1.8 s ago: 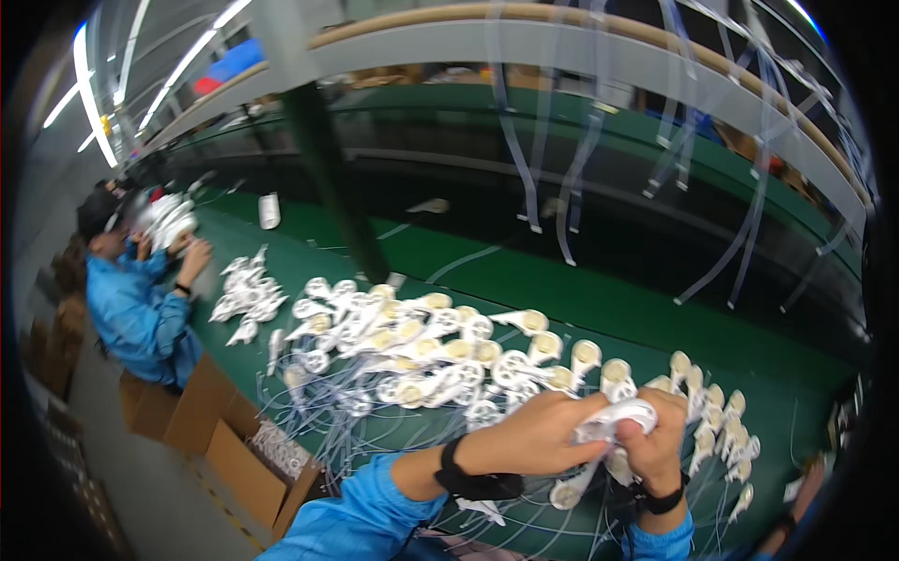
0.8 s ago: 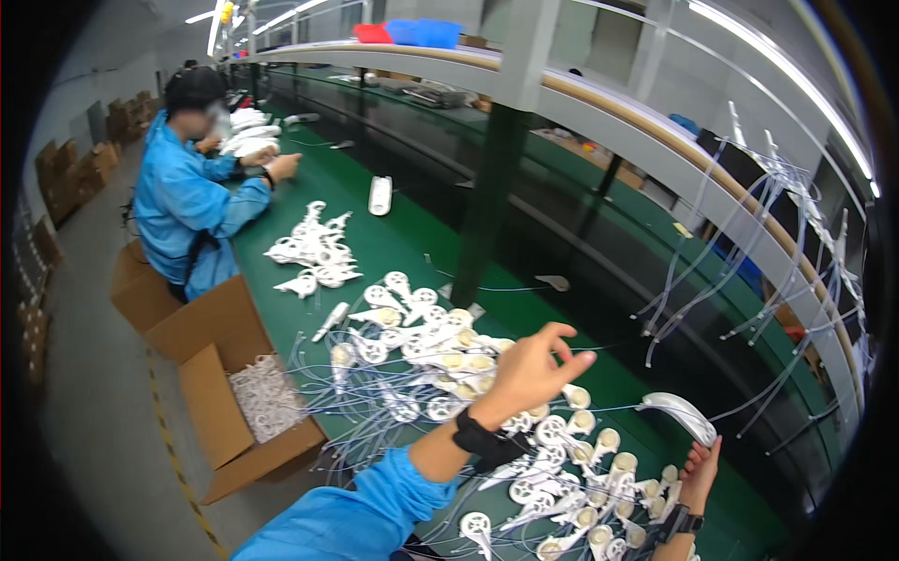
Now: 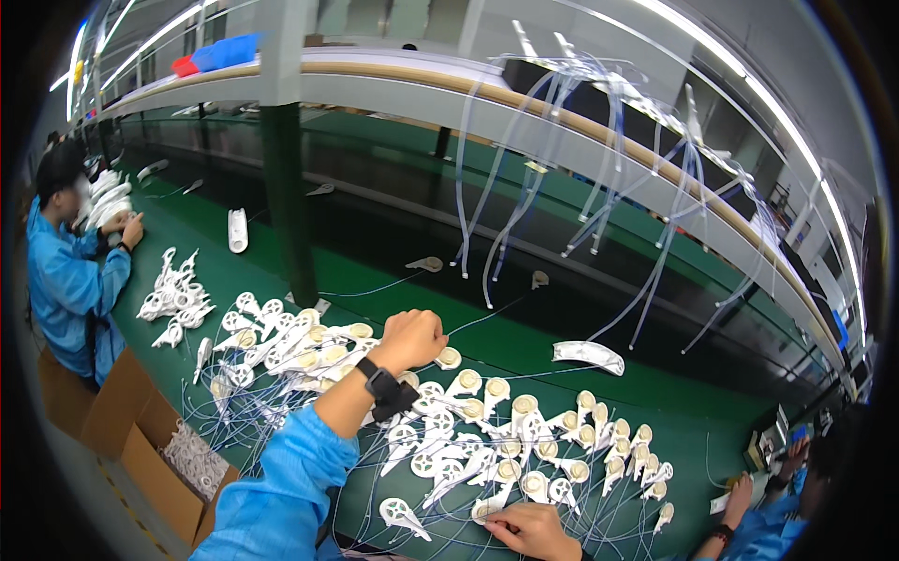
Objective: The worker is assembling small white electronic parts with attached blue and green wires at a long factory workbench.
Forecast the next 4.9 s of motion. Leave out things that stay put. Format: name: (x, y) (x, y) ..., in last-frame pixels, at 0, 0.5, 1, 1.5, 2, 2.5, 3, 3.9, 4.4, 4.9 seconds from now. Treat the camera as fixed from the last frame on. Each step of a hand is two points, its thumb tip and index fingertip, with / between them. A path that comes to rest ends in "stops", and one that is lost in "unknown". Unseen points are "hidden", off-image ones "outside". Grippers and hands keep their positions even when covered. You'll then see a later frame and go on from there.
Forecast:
white wired speaker part: (427, 264) (427, 264) (459, 279) (481, 286) (492, 294) (394, 327) hidden hidden hidden hidden
white wired speaker part: (539, 280) (559, 286) (542, 301) (543, 308) (554, 315) (492, 343) hidden hidden hidden hidden
white wired speaker part: (322, 189) (322, 189) (322, 189) (322, 189) (322, 189) (322, 189) (322, 189) (322, 189) (454, 230) (476, 250)
left hand: (441, 340)/(433, 340) (462, 346)/(458, 341) (409, 306)/(405, 301) (406, 329)/(400, 319) (421, 300)/(419, 299) (335, 296)/(334, 294) (159, 380)/(158, 377) (332, 329)/(326, 326) (356, 292)/(353, 289) (405, 305)/(404, 312)
right hand: (496, 524)/(497, 518) (513, 506)/(517, 505) (571, 405)/(570, 398) (591, 356)/(590, 347) (595, 408)/(599, 398) (541, 483)/(544, 477) (488, 515)/(487, 510) (481, 511)/(481, 507) stops

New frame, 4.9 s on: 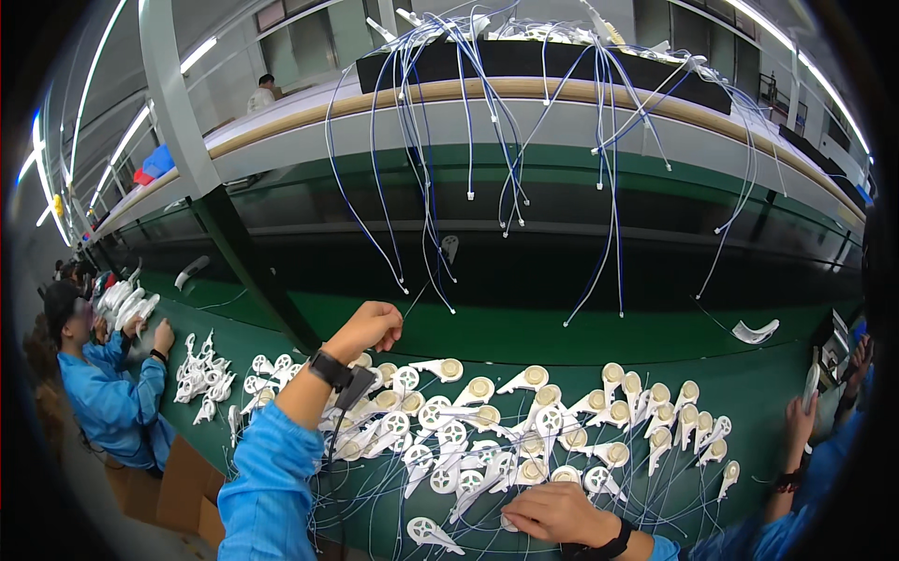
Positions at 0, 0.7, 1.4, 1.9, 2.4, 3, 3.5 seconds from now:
white wired speaker part: (448, 250) (422, 383) hidden hidden hidden hidden hidden
left hand: (396, 325)/(396, 332) (402, 400)/(404, 407) (174, 422)/(189, 427) (420, 506)/(420, 497) outside outside outside
right hand: (509, 515)/(510, 511) (478, 501)/(475, 488) (460, 529)/(460, 517) outside outside outside/(370, 544) (391, 557)/(378, 537)

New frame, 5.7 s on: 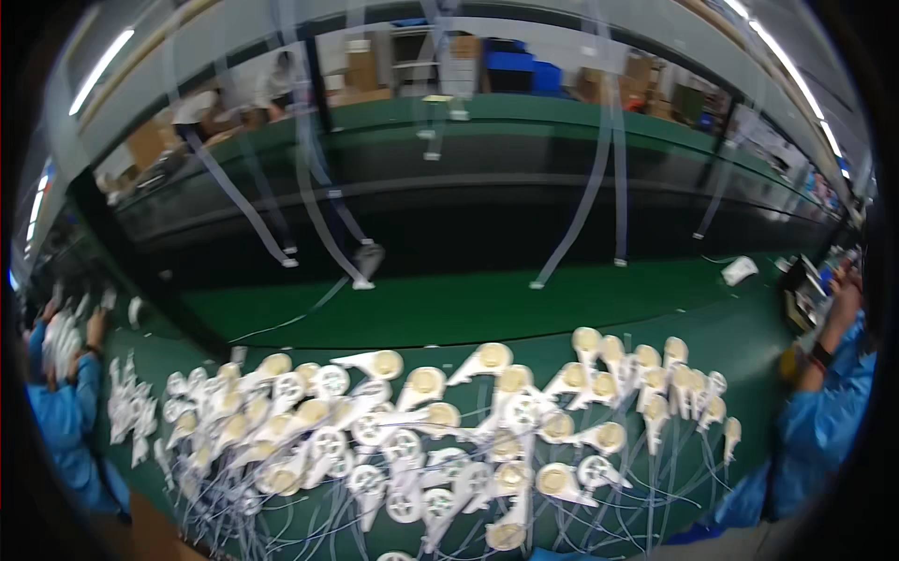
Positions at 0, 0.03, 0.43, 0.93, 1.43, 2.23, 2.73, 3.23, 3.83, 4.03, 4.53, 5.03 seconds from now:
left hand: (484, 557)/(485, 546) (475, 555)/(475, 544) (402, 553)/(396, 542) outside/(334, 556) outside outside outside outside outside outside outside outside

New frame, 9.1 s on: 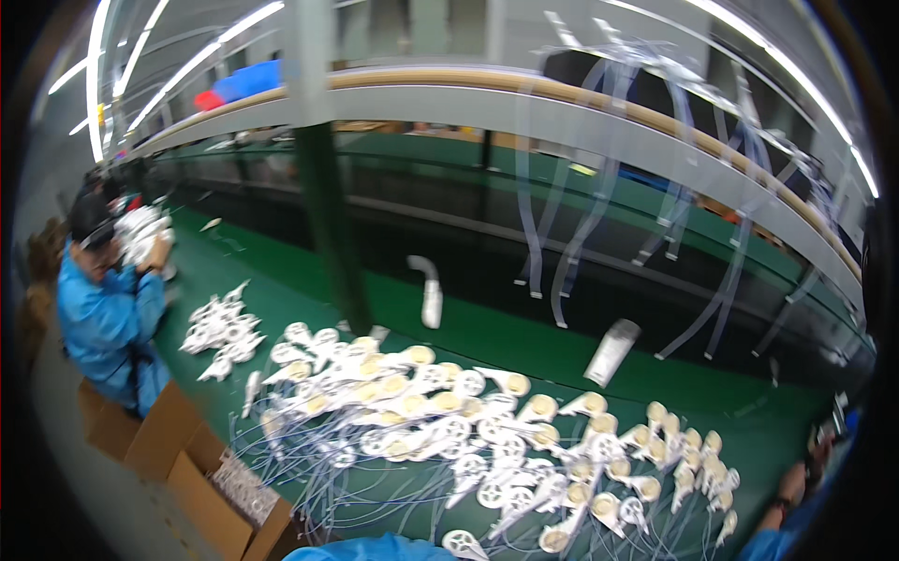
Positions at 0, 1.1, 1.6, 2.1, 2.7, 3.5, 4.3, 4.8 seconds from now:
white wired speaker part: (774, 370) (793, 372) hidden hidden (748, 411) hidden hidden hidden
white curved plastic shell: (611, 352) (611, 352) (611, 352) (611, 352) (611, 352) (611, 352) (706, 363) (490, 424)
left hand: outside (421, 468)/(439, 471) (446, 494)/(468, 490) (429, 501)/(457, 497) (409, 490)/(444, 494) (408, 494)/(442, 495) (461, 482)/(477, 487) (491, 425)/(512, 420)
right hand: outside (763, 406)/(775, 403) unknown

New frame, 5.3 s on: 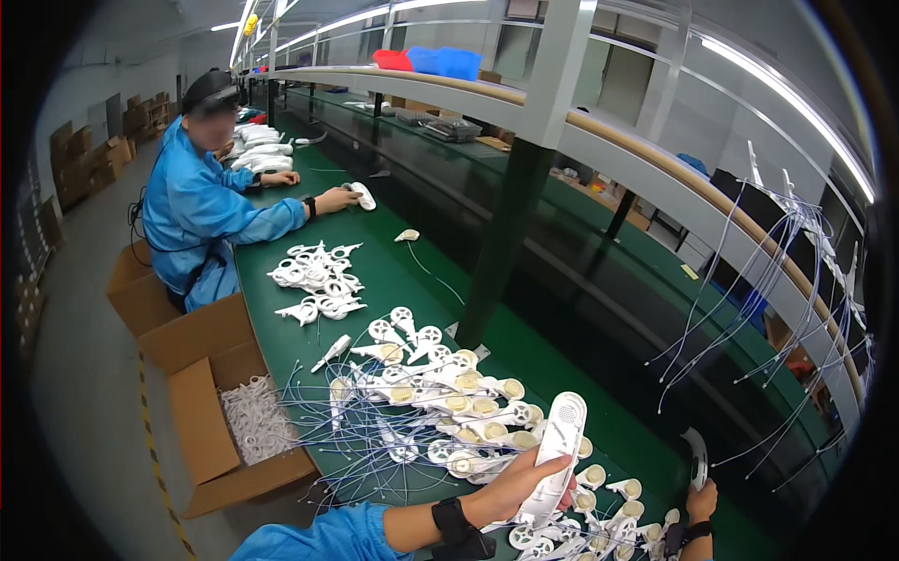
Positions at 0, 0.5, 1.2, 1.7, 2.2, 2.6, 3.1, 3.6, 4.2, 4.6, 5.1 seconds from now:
white curved plastic shell: (555, 456) (530, 444) (521, 471) stops
white curved plastic shell: (698, 459) (655, 487) (506, 524) (477, 451) (467, 443) (477, 451) (481, 458) (523, 509) (514, 517) stops
white wired speaker part: hidden hidden hidden hidden hidden (669, 553) (660, 557) (617, 515) (605, 509) stops
left hand: (567, 459)/(573, 460) (532, 452)/(534, 434) (553, 543)/(555, 532) (547, 482)/(556, 474) (541, 464)/(544, 464) (550, 474)/(549, 478) (553, 477)/(557, 474) (551, 533)/(567, 501) (558, 534)/(565, 506) stops
right hand: (689, 489)/(705, 479) (656, 521)/(662, 513) (616, 530)/(620, 513) (614, 529)/(631, 515) (696, 523)/(696, 524) (668, 548)/(684, 549) (665, 560)/(680, 528) (615, 527)/(629, 499) (604, 521)/(620, 495) stops

